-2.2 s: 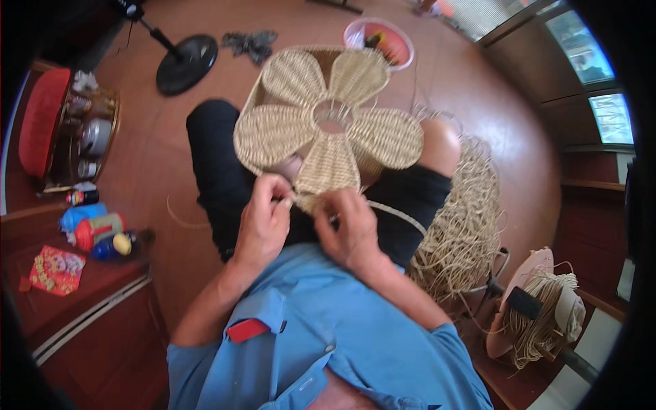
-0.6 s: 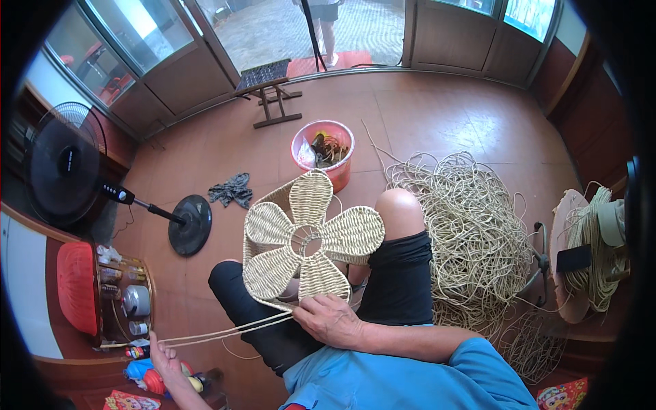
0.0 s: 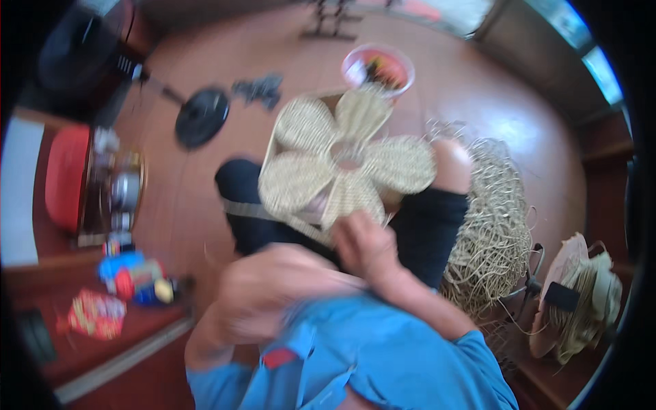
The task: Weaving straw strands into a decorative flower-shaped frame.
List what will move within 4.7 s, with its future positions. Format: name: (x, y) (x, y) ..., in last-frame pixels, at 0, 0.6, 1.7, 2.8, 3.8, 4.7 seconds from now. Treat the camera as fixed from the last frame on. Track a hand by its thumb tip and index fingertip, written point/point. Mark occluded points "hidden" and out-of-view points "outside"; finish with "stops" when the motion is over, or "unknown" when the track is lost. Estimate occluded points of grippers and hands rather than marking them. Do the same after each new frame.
long twisted straw strand: (251, 210) (265, 209) (262, 212) (268, 226) (271, 240) (265, 225)
left hand: (305, 315)/(322, 281) (318, 244)/(329, 231) (323, 244)/(330, 231) (319, 235)/(322, 191) (307, 245)/(331, 209) (254, 252)/(249, 225)
right hand: (338, 232)/(342, 227) (349, 226)/(355, 224) (344, 241)/(346, 236) (334, 243)/(336, 236) stops

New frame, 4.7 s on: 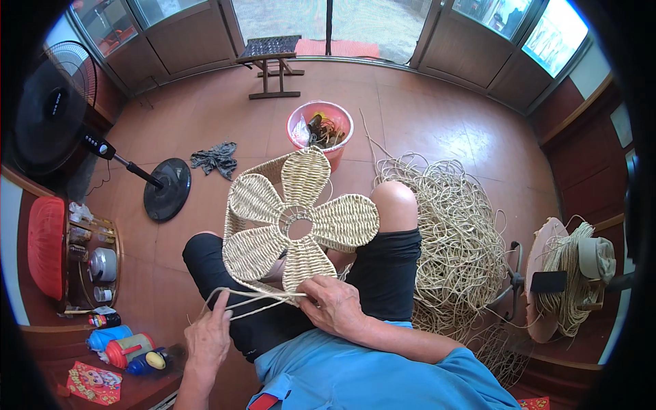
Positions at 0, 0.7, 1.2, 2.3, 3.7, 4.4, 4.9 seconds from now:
long twisted straw strand: (236, 292) (184, 321) (203, 337) (286, 310) (280, 300) (276, 300) (220, 311)
left hand: (231, 318)/(221, 294) (125, 313)/(127, 314) (103, 304)/(103, 293) (281, 326)/(272, 311) (261, 301)/(260, 298) (266, 299)/(266, 295) (278, 298)/(276, 294)
right hand: (303, 299)/(304, 293) (306, 295)/(309, 292) (333, 289)/(335, 277) (320, 267)/(313, 260) (322, 291)/(316, 278) (316, 291)/(313, 279) (316, 293)/(310, 283)

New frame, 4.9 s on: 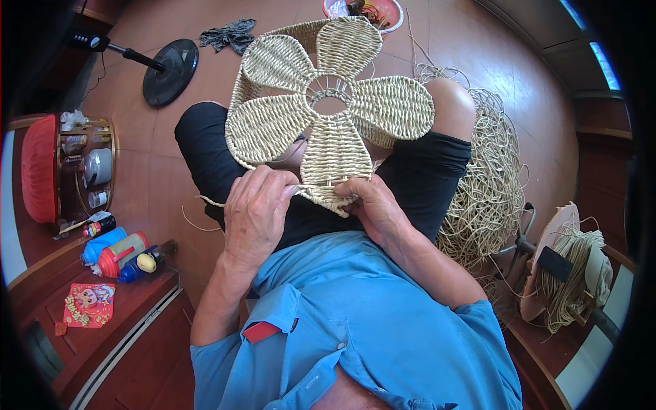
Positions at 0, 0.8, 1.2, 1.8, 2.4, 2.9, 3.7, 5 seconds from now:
flower-shaped woven straw frame: (328, 98) (327, 102) (328, 99) (328, 98) (327, 98) (331, 96) (344, 101) (330, 94)
long twisted straw strand: (215, 203) (215, 204) (233, 195) (245, 199) (252, 198) (255, 189) (324, 131) (427, 197)
left hand: (291, 188)/(289, 184) (289, 188)/(288, 184) (330, 194)/(329, 186) (357, 188)/(357, 181) (341, 187)/(361, 167) (357, 188)/(373, 167) (169, 80)/(194, 77) (351, 171)/(342, 171)
right hand: (339, 188)/(332, 175) (337, 190)/(334, 170) (339, 185)/(337, 167) (352, 190)/(345, 164) (358, 189)/(350, 172) (386, 185)/(381, 181) (444, 172)/(434, 135) (455, 184)/(457, 182)

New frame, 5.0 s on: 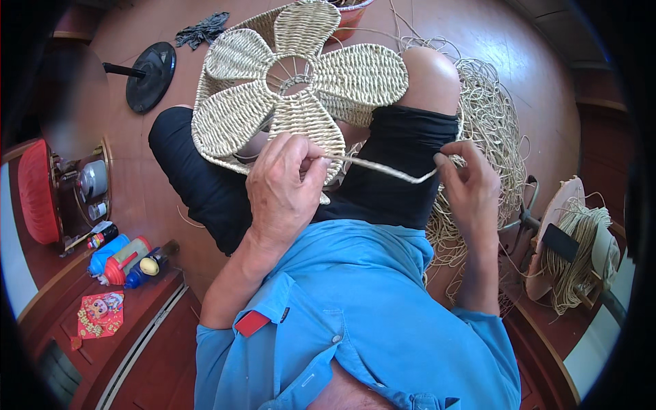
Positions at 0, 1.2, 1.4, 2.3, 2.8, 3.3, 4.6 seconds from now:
long twisted straw strand: (410, 178) (409, 143) (399, 141) (396, 161) (391, 178) (393, 161) (392, 157)
left hand: (323, 156)/(312, 158) (317, 162)/(312, 156) (322, 154)/(321, 147) (334, 160)/(325, 160) (314, 166)/(304, 167) (301, 167)/(295, 160) (294, 172)/(292, 164)
right hand: (442, 161)/(445, 159) (333, 162)/(332, 143) (368, 165)/(366, 152) (440, 162)/(438, 154) (355, 206)/(357, 200) (335, 163)/(337, 144) (335, 163)/(326, 166)

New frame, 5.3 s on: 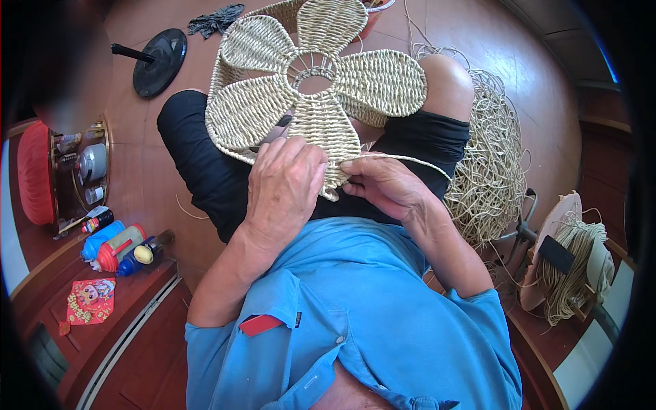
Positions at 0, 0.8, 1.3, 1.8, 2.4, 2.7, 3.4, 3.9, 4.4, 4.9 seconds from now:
long twisted straw strand: (410, 158) (408, 163) (281, 164) (163, 197) (250, 246) (356, 232) (334, 250) (337, 252) (334, 252) (331, 252)
left hand: (320, 165)/(318, 160) (310, 167)/(302, 162) (194, 153)/(204, 145) (63, 207)/(65, 206) (340, 250)/(345, 247) (331, 246)/(333, 241) (302, 196)/(303, 173) (304, 196)/(303, 175) (305, 196)/(304, 171) (303, 189)/(304, 168)
right hand: (346, 163)/(339, 162) (343, 163)/(337, 149) (342, 167)/(345, 147) (350, 171)/(364, 139) (364, 158)/(329, 166) (447, 89)/(418, 79) (359, 163)/(360, 152) (347, 160)/(349, 153) (343, 165)/(345, 156) (342, 170)/(343, 160)

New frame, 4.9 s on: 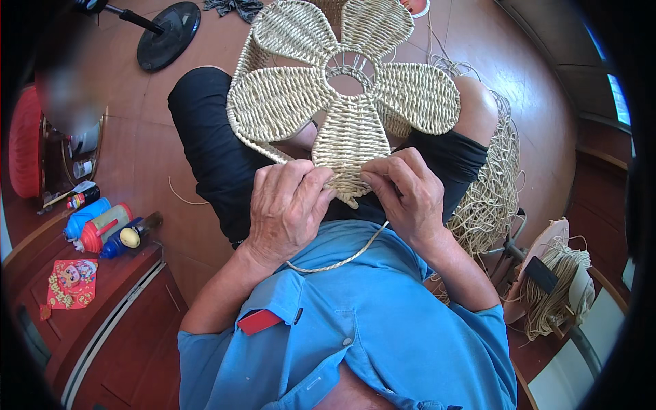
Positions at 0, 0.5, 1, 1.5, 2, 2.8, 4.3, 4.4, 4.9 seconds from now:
long twisted straw strand: (348, 259) (328, 272) (327, 274) (218, 173) (194, 94) (120, 96) (441, 111) (442, 112) (450, 119)
left hand: (323, 191)/(329, 170) (302, 168)/(309, 131) (296, 165)/(317, 129) (74, 196)/(57, 149) (191, 132)/(220, 117) (73, 165)/(97, 127) (303, 190)/(329, 168) stops
right hand: (367, 177)/(370, 168) (342, 175)/(348, 170) (338, 178)/(341, 170) (304, 184)/(302, 170) (340, 97)/(320, 91) (340, 177)/(340, 154) (376, 146)/(376, 154) (376, 147)/(375, 154) (377, 156)/(375, 160)

